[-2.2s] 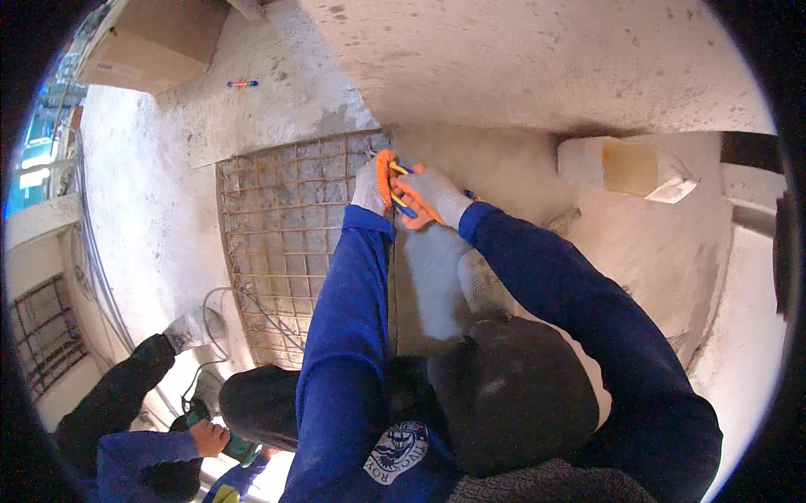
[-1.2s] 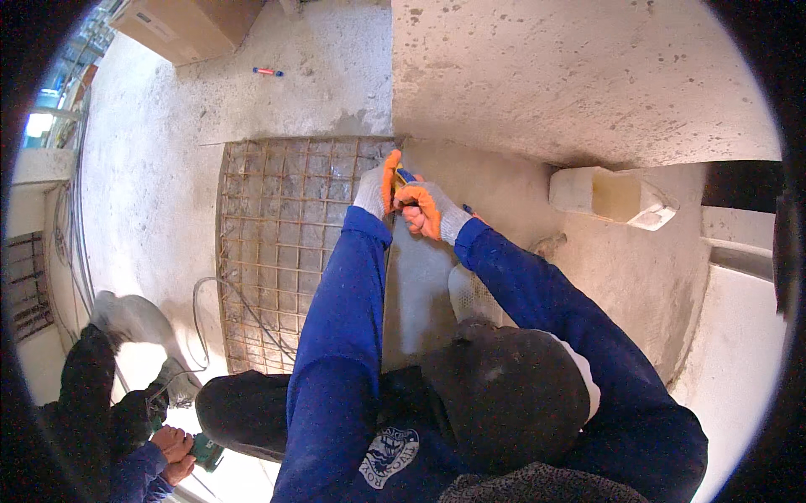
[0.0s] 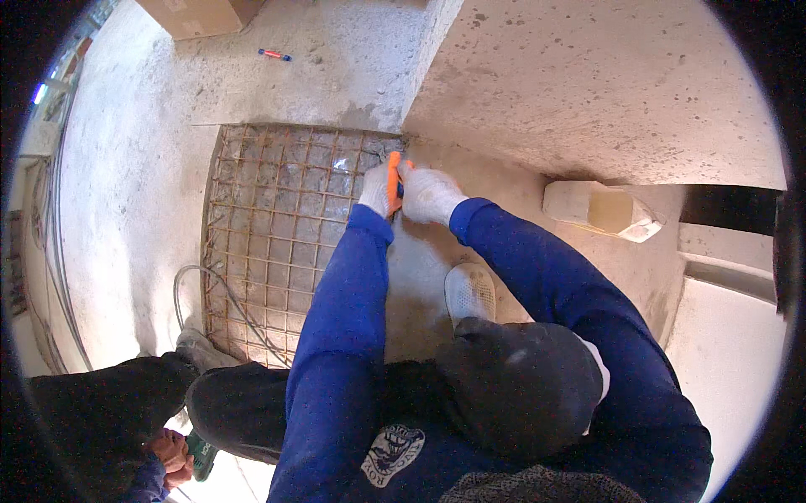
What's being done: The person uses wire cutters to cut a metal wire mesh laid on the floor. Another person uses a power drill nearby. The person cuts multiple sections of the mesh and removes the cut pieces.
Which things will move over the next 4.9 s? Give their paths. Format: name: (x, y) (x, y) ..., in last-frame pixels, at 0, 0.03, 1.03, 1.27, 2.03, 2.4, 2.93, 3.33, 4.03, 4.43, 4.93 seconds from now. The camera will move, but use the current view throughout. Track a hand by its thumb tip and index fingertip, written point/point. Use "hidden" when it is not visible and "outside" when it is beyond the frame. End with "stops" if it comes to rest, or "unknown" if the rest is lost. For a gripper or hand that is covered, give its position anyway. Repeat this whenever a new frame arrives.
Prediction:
yellow and blue pliers: (401, 184) (398, 180) (396, 174) (396, 172) (388, 180) (393, 178) (394, 182) (426, 235) (416, 168) stops
left hand: (391, 150)/(402, 168) (386, 152)/(398, 172) (397, 144)/(408, 151) (381, 150)/(390, 174) (361, 155)/(359, 162) (363, 155)/(359, 160) (370, 153)/(365, 161) (369, 157)/(363, 158) (358, 163)/(361, 154) (364, 160)/(366, 150) (367, 158)/(367, 150)
right hand: (409, 198)/(410, 178) (403, 196)/(405, 179) (402, 178)/(402, 159) (411, 198)/(415, 172) (375, 206)/(377, 203) (403, 188)/(380, 192) (406, 195)/(379, 200) (427, 265)/(411, 246) (433, 188)/(435, 180) (435, 183)/(437, 171) (424, 180)/(428, 169)

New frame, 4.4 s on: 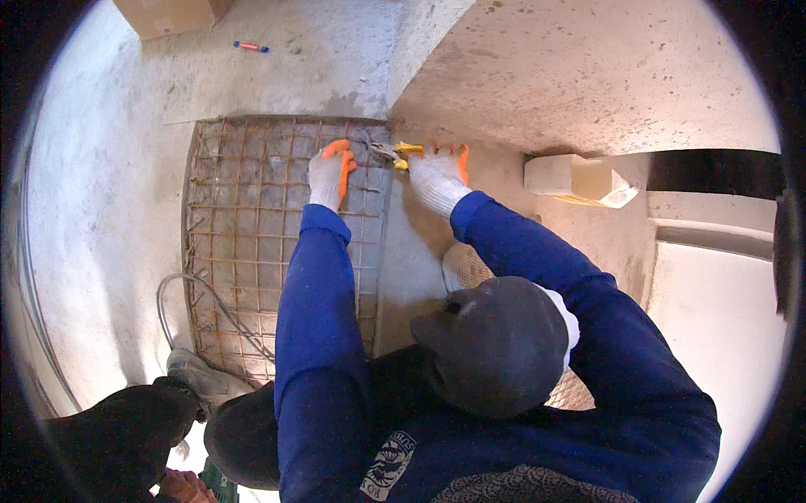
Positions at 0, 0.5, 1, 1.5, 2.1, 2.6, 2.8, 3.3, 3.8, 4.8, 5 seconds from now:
yellow and blue pliers: (402, 156) (397, 154) (384, 167) (381, 172) (442, 224) (453, 224) (478, 206) (466, 173) (478, 174) (472, 168) hidden
green-handled claw hammer: (535, 257) (535, 257) (535, 257) (535, 257) (535, 257) (535, 257) (535, 257) hidden hidden (476, 215) (474, 195)
left hand: (348, 153)/(349, 143) (352, 151)/(350, 143) (349, 149)/(351, 142) (344, 149)/(344, 146) (353, 157)/(339, 160) (354, 162)/(336, 167) (333, 157)/(320, 164) (222, 322)/(200, 310) (259, 296)/(257, 282) (302, 273)/(302, 274) (313, 277)/(314, 280)
right hand: (422, 171)/(422, 159) (411, 169)/(413, 158) (379, 196)/(382, 193) (392, 186)/(384, 179) (455, 254)/(422, 244) (461, 258)/(448, 239) (482, 233)/(475, 215) (481, 194)/(472, 174) (504, 210)/(504, 191) (500, 240)/(501, 227) (483, 207)/(482, 194)

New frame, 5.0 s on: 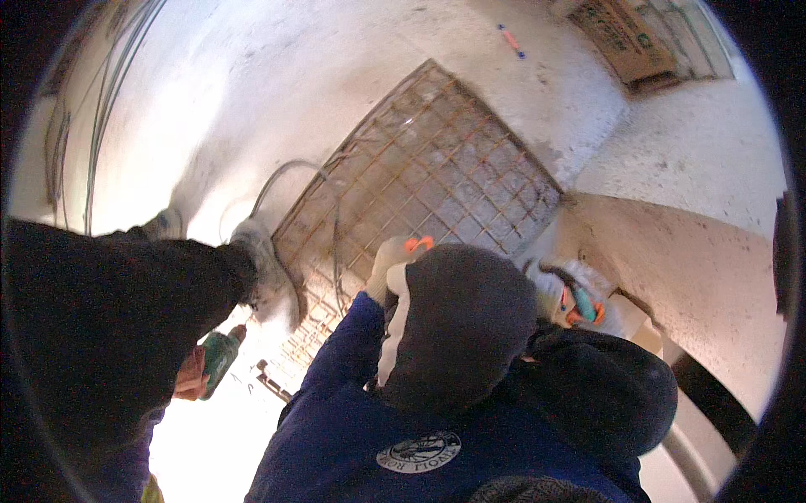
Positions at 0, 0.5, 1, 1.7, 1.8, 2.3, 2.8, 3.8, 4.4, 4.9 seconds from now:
green-handled claw hammer: (582, 299) (532, 260) (469, 215) (480, 215) (477, 220) (469, 224) (488, 202) (474, 215) stops
bunch of metal nails: hidden hidden hidden hidden hidden hidden (238, 399) (360, 141) (382, 116) hidden
left hand: (411, 254)/(407, 255) (404, 283)/(400, 284) (333, 385)/(339, 388) (240, 375)/(242, 378) (238, 375)/(240, 380) (236, 375)/(233, 375) (240, 399)/(234, 396) (334, 132)/(340, 124) (354, 109)/(362, 107) (381, 126)/(378, 124)
right hand: (578, 310)/(584, 300) (512, 223)/(509, 211) (459, 229)/(451, 218) (493, 230)/(492, 213) (490, 230)/(487, 214) (481, 233)/(480, 217) (506, 214)/(496, 202) (476, 237)/(485, 234) (473, 235)/(483, 238) (475, 235)/(480, 230)

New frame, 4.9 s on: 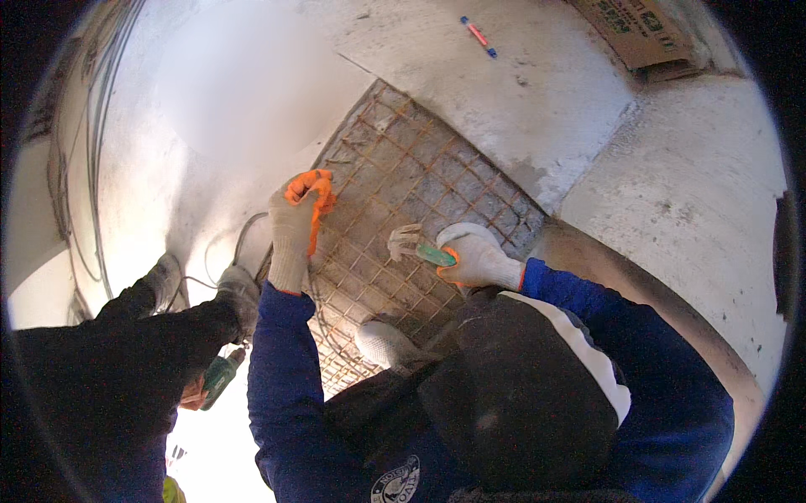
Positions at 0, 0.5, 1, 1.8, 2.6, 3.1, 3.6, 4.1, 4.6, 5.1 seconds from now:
green-handled claw hammer: (436, 255) (481, 219) (487, 208) (484, 198) (433, 153) (424, 151) (425, 143) (437, 146) (445, 150) (441, 165)
left hand: (323, 179)/(323, 173) (367, 127)/(363, 119) (369, 126)/(360, 127) (378, 134)/(370, 129) (375, 137)/(377, 131) (376, 134)/(374, 130) (376, 132)/(372, 126) (387, 174)/(372, 147) stops
right hand: (443, 269)/(452, 260) (468, 234)/(480, 232) (477, 225)/(486, 225) (471, 210)/(481, 206) (425, 169)/(434, 165) (419, 167)/(432, 163) (415, 162)/(426, 159) (433, 174)/(441, 158) (426, 177)/(436, 166) (423, 176)/(435, 165)

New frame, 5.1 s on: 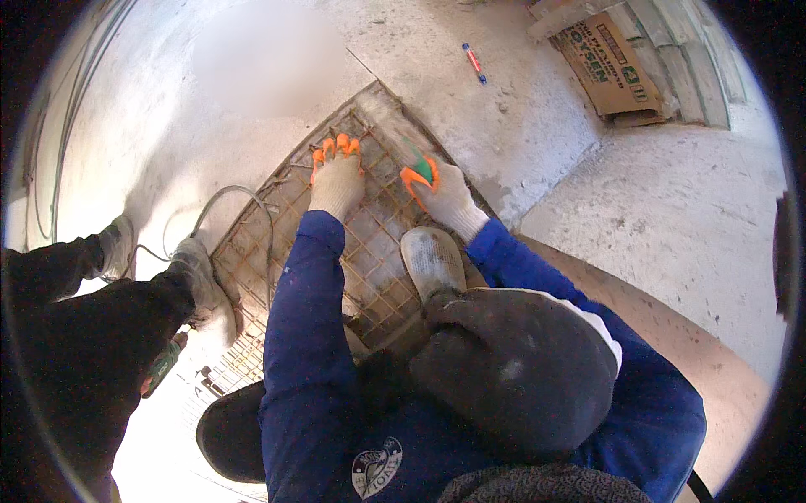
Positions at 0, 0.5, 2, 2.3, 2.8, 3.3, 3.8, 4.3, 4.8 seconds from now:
yellow and blue pliers: hidden hidden hidden hidden hidden hidden (531, 320) (518, 312) (470, 293)
green-handled claw hammer: (421, 167) (412, 159) (412, 164) (409, 157) (487, 124) (496, 155) stops
left hand: (355, 173)/(353, 144) (353, 168)/(353, 141) (350, 174)/(353, 148) (348, 176)/(351, 149) (351, 174)/(350, 148) (369, 149)/(363, 152) (444, 149)/(424, 163) (397, 173)/(370, 171) (308, 282)/(287, 289)
right hand: (403, 174)/(413, 168) (406, 170)/(419, 172) (406, 171)/(414, 177) (405, 175)/(413, 183) (479, 139)/(489, 136) (432, 186)/(441, 168) (428, 323)/(429, 314) (504, 329)/(523, 305) (472, 314)/(471, 293)

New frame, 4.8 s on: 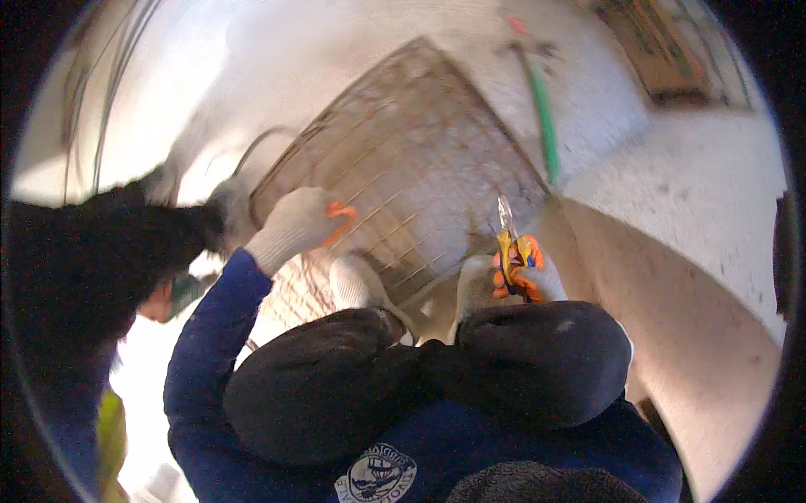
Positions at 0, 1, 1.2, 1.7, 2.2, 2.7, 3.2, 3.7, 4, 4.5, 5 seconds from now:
yellow and blue pliers: (511, 245) (447, 150) (447, 174) (442, 191) (367, 316) (354, 321) (361, 326) (371, 316) (373, 318) (358, 321) (362, 310)
length of thin tie wire: hidden (393, 403) (418, 394) (383, 390) (326, 379) (333, 345) (330, 331) (345, 321) (349, 321) (344, 319) (340, 318)
left hand: (347, 218)/(325, 224) (416, 400)/(422, 401) (376, 393)/(371, 394) (370, 395)/(369, 392) (308, 357)/(306, 349) (278, 324)/(310, 309) (304, 309)/(337, 303) (350, 324)/(351, 299) (337, 310)/(336, 295) (337, 303)/(337, 294) (321, 311)/(329, 291)
right hand: (511, 272)/(513, 250) (469, 165)/(435, 140) (467, 186)/(431, 163) (469, 210)/(441, 183) (402, 304)/(363, 283) (382, 323)/(367, 302) (385, 324)/(373, 308) (388, 319)/(368, 292) (393, 324)/(373, 303) (379, 310)/(362, 293) (389, 302)/(373, 291)

